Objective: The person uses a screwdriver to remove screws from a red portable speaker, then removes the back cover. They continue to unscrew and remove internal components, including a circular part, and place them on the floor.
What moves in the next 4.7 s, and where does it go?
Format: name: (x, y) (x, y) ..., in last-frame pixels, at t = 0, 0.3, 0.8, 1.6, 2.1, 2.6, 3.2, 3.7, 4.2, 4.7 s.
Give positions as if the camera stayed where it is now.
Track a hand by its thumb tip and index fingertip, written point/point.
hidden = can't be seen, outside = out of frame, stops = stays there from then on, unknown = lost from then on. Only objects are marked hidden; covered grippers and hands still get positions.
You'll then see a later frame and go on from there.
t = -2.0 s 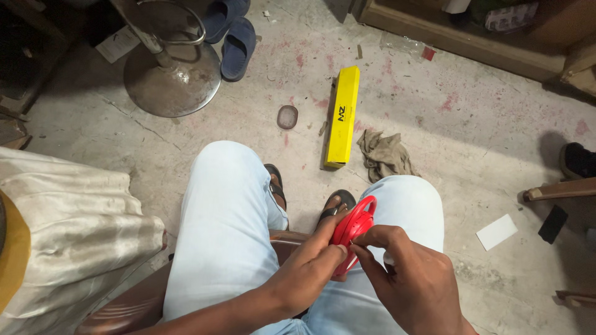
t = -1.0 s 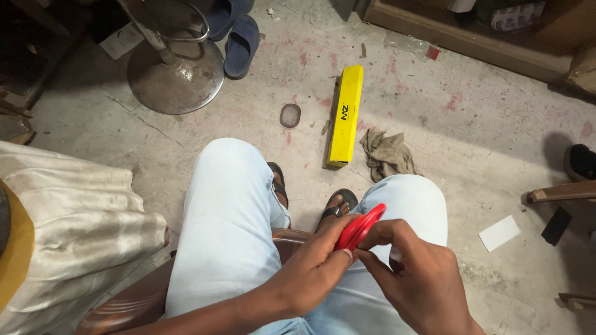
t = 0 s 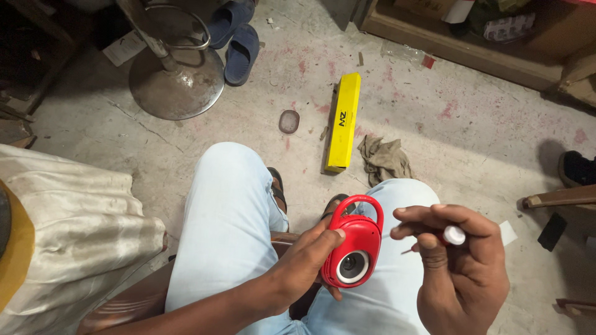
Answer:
red portable speaker: (353, 246) (348, 239) (339, 231) (336, 232) (339, 229) (342, 223) (345, 206) (339, 196) (339, 202) (338, 202)
red screwdriver with white cap: (441, 240) (437, 233) (389, 230) (366, 225) (363, 226) (364, 224) (373, 202) (362, 185) (362, 196) (360, 198)
left hand: (341, 231)/(356, 219) (332, 223)/(351, 220) (318, 212)/(342, 213) (317, 210)/(343, 211) (321, 210)/(337, 196) (326, 205)/(342, 200) (330, 197)/(352, 185) (326, 185)/(344, 172) (326, 191)/(346, 177) (324, 191)/(344, 178)
right hand: (421, 233)/(437, 214) (425, 236)/(429, 214) (409, 232)/(438, 227) (386, 232)/(408, 227) (372, 240)/(396, 231) (370, 242)/(396, 231) (376, 212)/(408, 206) (354, 192)/(390, 184) (353, 207)/(396, 202) (356, 208)/(390, 198)

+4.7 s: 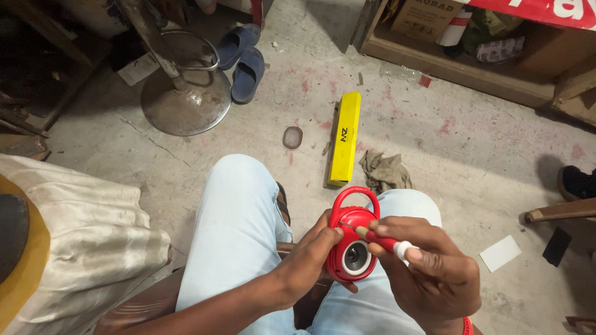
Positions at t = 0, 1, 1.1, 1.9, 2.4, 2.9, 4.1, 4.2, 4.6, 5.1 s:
red screwdriver with white cap: (380, 240) (380, 232) (380, 237) (377, 239) (376, 238) (377, 236) (388, 234) (382, 237) (382, 235) (384, 218)
left hand: (339, 228)/(357, 213) (336, 225)/(354, 210) (337, 224)/(355, 210) (337, 227)/(354, 213) (336, 224)/(352, 211) (338, 226)/(354, 210) (338, 232)/(355, 213) (337, 228)/(355, 211) (337, 224)/(355, 210) (336, 213)/(354, 202)
right hand: (375, 250)/(412, 243) (381, 248)/(417, 235) (380, 247)/(411, 238) (377, 248)/(408, 243) (381, 248)/(403, 243) (380, 251)/(411, 242) (383, 251)/(425, 240) (386, 250)/(419, 242) (375, 246)/(419, 241) (383, 225)/(420, 220)

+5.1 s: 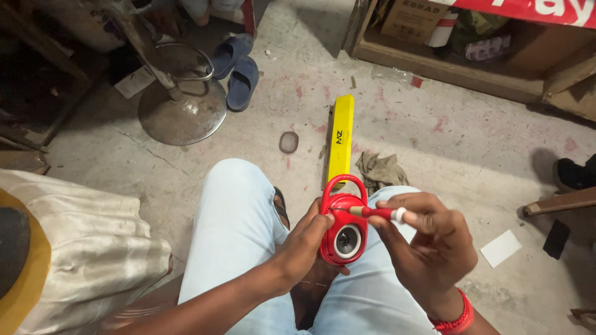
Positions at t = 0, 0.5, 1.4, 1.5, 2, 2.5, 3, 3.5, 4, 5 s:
red portable speaker: (344, 225) (339, 207) (345, 219) (345, 215) (337, 215) (332, 223) (338, 231) (342, 238) (345, 242) (346, 248)
red screwdriver with white cap: (374, 213) (372, 194) (370, 201) (371, 190) (365, 199) (350, 222) (371, 216) (372, 220) (368, 229) (375, 245)
left hand: (330, 212)/(347, 201) (324, 194)/(341, 186) (330, 208)/(348, 191) (329, 203)/(348, 186) (320, 204)/(340, 189) (315, 209)/(335, 199) (322, 221)/(343, 205) (324, 224)/(346, 213) (327, 229)/(349, 217) (327, 239)/(347, 213)
right hand: (374, 220)/(407, 212) (372, 204)/(400, 198) (376, 207)/(401, 203) (375, 200)/(399, 195) (375, 208)/(395, 204) (359, 228)/(381, 229) (373, 225)/(399, 225) (376, 229)/(404, 227) (374, 239)/(399, 231) (386, 252)/(413, 252)

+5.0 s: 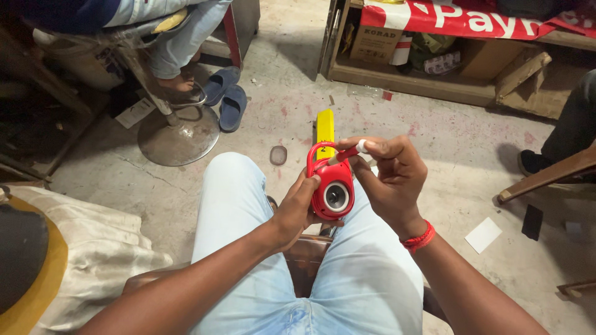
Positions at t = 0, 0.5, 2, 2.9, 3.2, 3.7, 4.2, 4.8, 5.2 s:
red portable speaker: (332, 185) (332, 185) (330, 186) (330, 189) (327, 186) (326, 184) (313, 172) (299, 164) (304, 169)
red screwdriver with white cap: (346, 154) (349, 156) (348, 157) (344, 161) (340, 166) (341, 164) (375, 142) (360, 161) (377, 147)
left hand: (316, 175)/(330, 163) (318, 178)/(328, 161) (317, 178)/(326, 162) (317, 181)/(328, 168) (313, 177)/(324, 168) (311, 175)/(323, 167) (294, 160)/(316, 161) (307, 166)/(300, 151) (315, 175)/(315, 158)
right hand: (354, 161)/(368, 151) (355, 164)/(374, 152) (351, 164)/(370, 153) (346, 169)/(368, 158) (340, 173)/(359, 165) (338, 172)/(366, 165) (377, 143)/(403, 134) (366, 160)/(387, 145) (380, 150)/(407, 143)

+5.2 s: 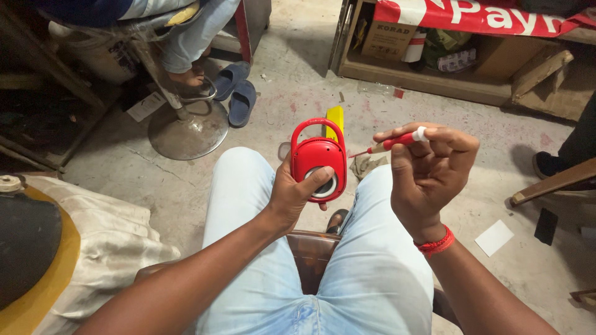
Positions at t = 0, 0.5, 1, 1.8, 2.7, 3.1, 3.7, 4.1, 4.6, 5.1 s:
red screwdriver with white cap: (395, 142) (384, 145) (366, 155) (368, 152) (359, 152) (362, 152) (378, 136) (346, 174) (334, 195) (330, 196)
left hand: (330, 171)/(329, 153) (331, 170)/(329, 153) (334, 169)/(330, 153) (334, 164)/(331, 151) (330, 163)/(327, 151) (332, 166)/(329, 151) (296, 145)/(327, 154) (285, 137)/(326, 154) (288, 141)/(332, 155) (291, 141)/(334, 157)
right hand: (398, 146)/(427, 139) (383, 151)/(414, 141) (364, 162)/(389, 156) (366, 158)/(387, 151) (356, 159)/(374, 151) (359, 159)/(375, 150) (375, 141)/(403, 135) (347, 182)/(375, 166) (334, 203)/(355, 187) (328, 205)/(348, 191)

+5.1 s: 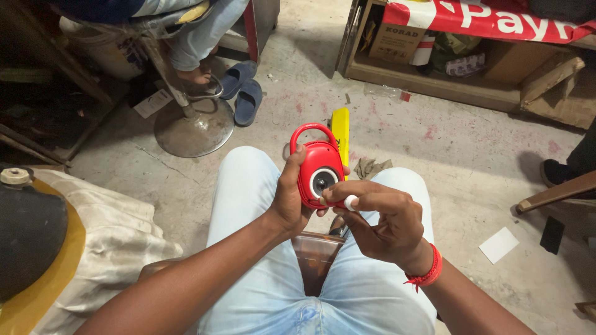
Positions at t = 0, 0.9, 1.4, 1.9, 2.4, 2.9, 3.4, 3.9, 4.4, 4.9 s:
red screwdriver with white cap: (337, 202) (328, 199) (328, 193) (331, 188) (332, 190) (333, 189) (332, 191) (329, 189) stops
left hand: (298, 145)/(340, 161) (298, 144)/(338, 163) (296, 144)/(331, 160) (293, 143)/(326, 161) (292, 146)/(322, 152) (291, 145)/(323, 153) (293, 146)/(327, 156) (289, 146)/(321, 153) (287, 146)/(322, 159) (289, 142)/(325, 152)
right hand: (334, 210)/(356, 197) (328, 209)/(341, 194) (331, 200)/(342, 190) (331, 198)/(351, 185) (336, 196)/(352, 184) (329, 196)/(354, 186) (334, 198)/(351, 187) (327, 198)/(346, 188) (328, 187)/(361, 190) (332, 196)/(346, 177)

